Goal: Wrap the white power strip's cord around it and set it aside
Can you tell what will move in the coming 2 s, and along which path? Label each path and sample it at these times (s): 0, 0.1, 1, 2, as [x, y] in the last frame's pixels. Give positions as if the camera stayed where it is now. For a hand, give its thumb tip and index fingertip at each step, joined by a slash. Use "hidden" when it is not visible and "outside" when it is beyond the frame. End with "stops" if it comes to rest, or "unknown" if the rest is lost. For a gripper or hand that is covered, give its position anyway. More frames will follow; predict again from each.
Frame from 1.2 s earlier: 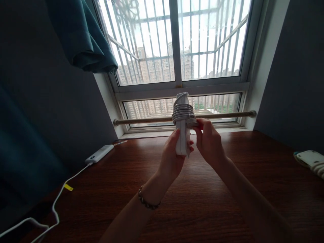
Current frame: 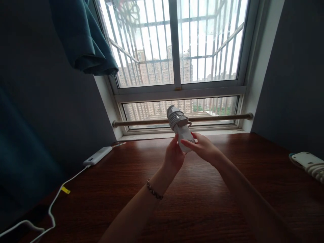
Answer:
white power strip with coiled cord: [181, 128] [181, 127] [288, 172] [315, 182]
left hand: [179, 133]/[187, 132] [181, 134]/[188, 133] [193, 216]/[200, 201] [192, 242]/[204, 229]
right hand: [182, 141]/[186, 138] [184, 144]/[186, 143] [312, 200]/[315, 184] outside

